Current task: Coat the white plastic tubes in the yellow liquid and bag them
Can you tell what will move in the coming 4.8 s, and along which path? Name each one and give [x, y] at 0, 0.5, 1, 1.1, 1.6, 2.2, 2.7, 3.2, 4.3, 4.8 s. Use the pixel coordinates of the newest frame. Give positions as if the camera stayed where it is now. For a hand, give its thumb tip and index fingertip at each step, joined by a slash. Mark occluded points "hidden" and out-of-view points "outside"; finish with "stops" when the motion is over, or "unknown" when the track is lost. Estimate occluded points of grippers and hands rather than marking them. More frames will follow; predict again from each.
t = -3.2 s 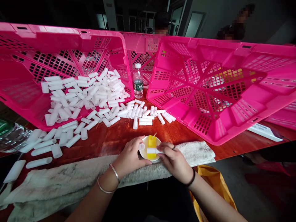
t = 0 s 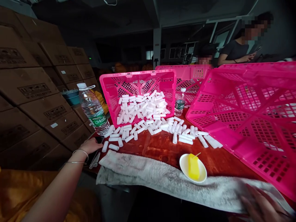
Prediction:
white plastic tube: hidden hidden hidden hidden [222, 151] [208, 168] [201, 161] [200, 164] [199, 169] [213, 173]
white plastic tube cap: hidden hidden hidden hidden [134, 152] [173, 163] [184, 161] [184, 161] [183, 160] [200, 171]
left hand: [103, 144]/[97, 145] [102, 144]/[95, 144] [102, 146]/[96, 143] [103, 146]/[100, 141] [134, 153]/[134, 150] [177, 169]/[177, 158] [193, 181]/[188, 155] [193, 179]/[189, 154] [193, 179]/[188, 155] [197, 175]/[199, 173]

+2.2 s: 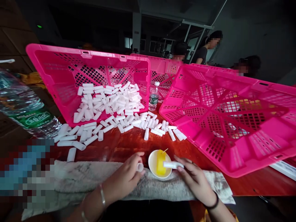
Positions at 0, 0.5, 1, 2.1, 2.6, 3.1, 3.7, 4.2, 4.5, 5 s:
white plastic tube: [173, 165] [167, 158] [166, 162] [165, 167] [175, 174] outside hidden hidden hidden hidden
white plastic tube cap: [140, 167] [152, 161] [152, 161] [151, 161] [164, 173] outside hidden hidden hidden hidden
white plastic tube: hidden hidden hidden hidden hidden hidden [160, 127] [164, 155] [168, 159] [166, 165]
white plastic tube cap: hidden hidden hidden hidden hidden hidden [134, 145] [152, 161] stops
left hand: [142, 173]/[144, 160] [159, 181]/[156, 154] [159, 179]/[157, 153] [159, 179]/[156, 154] [161, 177]/[164, 174] [143, 138]/[145, 134] [134, 148]/[135, 146] [159, 186]/[155, 155] [160, 182]/[157, 153] [160, 180]/[157, 153]
right hand: [180, 167]/[175, 157] [171, 162]/[167, 156] [174, 167]/[168, 163] [173, 174]/[168, 169] [180, 176]/[176, 174] [217, 194]/[214, 197] [161, 132]/[160, 130] [170, 161]/[164, 155] [173, 163]/[168, 156] [173, 171]/[168, 166]

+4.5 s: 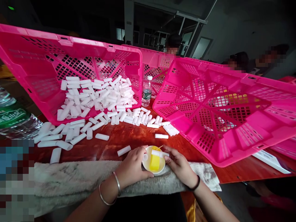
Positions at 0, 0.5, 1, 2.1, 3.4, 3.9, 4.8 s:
white plastic tube: [160, 154] [158, 160] [162, 162] [165, 159] outside hidden hidden
white plastic tube cap: [145, 157] [145, 156] [145, 157] [142, 152] outside hidden hidden
white plastic tube: [161, 136] [161, 136] [161, 136] [161, 136] [161, 136] [159, 135] [161, 154]
white plastic tube cap: [124, 150] [124, 150] [124, 150] [124, 150] [128, 152] [127, 150] [147, 155]
left hand: [152, 177]/[150, 149] [152, 175]/[149, 149] [153, 175]/[150, 148] [150, 165]/[146, 151] [130, 155]/[129, 143] [125, 151]/[128, 148] [152, 176]/[150, 149]
right hand: [165, 157]/[161, 151] [165, 166]/[160, 161] [166, 166]/[162, 158] [171, 165]/[169, 160] outside [162, 137]/[162, 136] [164, 157]/[160, 154]

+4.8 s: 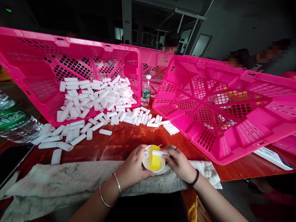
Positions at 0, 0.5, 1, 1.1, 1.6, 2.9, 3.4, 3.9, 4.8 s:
white plastic tube: [160, 153] [159, 160] [161, 162] [159, 161] [160, 163] [184, 194] hidden hidden hidden
white plastic tube cap: [146, 155] [146, 154] [146, 153] [145, 153] [146, 154] [188, 208] hidden hidden hidden
small white bowl with yellow sponge: [154, 158] [154, 158] [154, 159] [154, 159] [154, 159] [160, 163] [156, 160] [152, 162] hidden
left hand: [152, 175]/[150, 149] [153, 175]/[150, 149] [153, 174]/[150, 149] [153, 175]/[150, 149] [153, 174]/[150, 149] [183, 209]/[183, 201] [151, 172]/[148, 139] [153, 175]/[147, 141] unknown
right hand: [164, 156]/[160, 153] [165, 164]/[161, 159] [166, 165]/[163, 159] [165, 166]/[162, 162] [165, 167]/[162, 160] [181, 179]/[185, 195] [193, 168]/[191, 165] [153, 148]/[153, 148] [157, 146]/[154, 146]

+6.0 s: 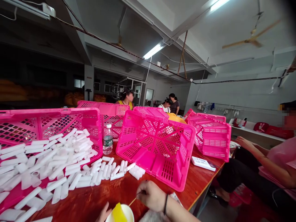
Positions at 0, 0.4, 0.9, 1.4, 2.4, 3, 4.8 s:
small white bowl with yellow sponge: hidden hidden hidden outside outside outside [119, 217]
wooden toothpick: [133, 202] hidden hidden hidden outside [119, 204] [119, 202]
right hand: [139, 199]/[135, 202] [145, 220]/[138, 221] unknown

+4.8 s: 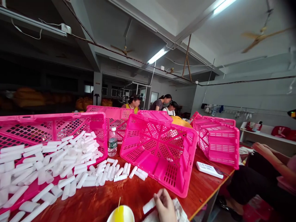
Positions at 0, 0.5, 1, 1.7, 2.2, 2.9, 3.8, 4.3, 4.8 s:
white plastic tube: [149, 205] [153, 190] [150, 190] [124, 211] [125, 214] [126, 214] outside outside hidden
small white bowl with yellow sponge: [121, 216] [121, 216] outside outside outside outside outside stops
right hand: [155, 192]/[158, 199] [160, 191]/[156, 192] [156, 194]/[151, 193] [131, 213]/[125, 207] [130, 215]/[126, 215] [132, 215]/[129, 214] outside outside unknown

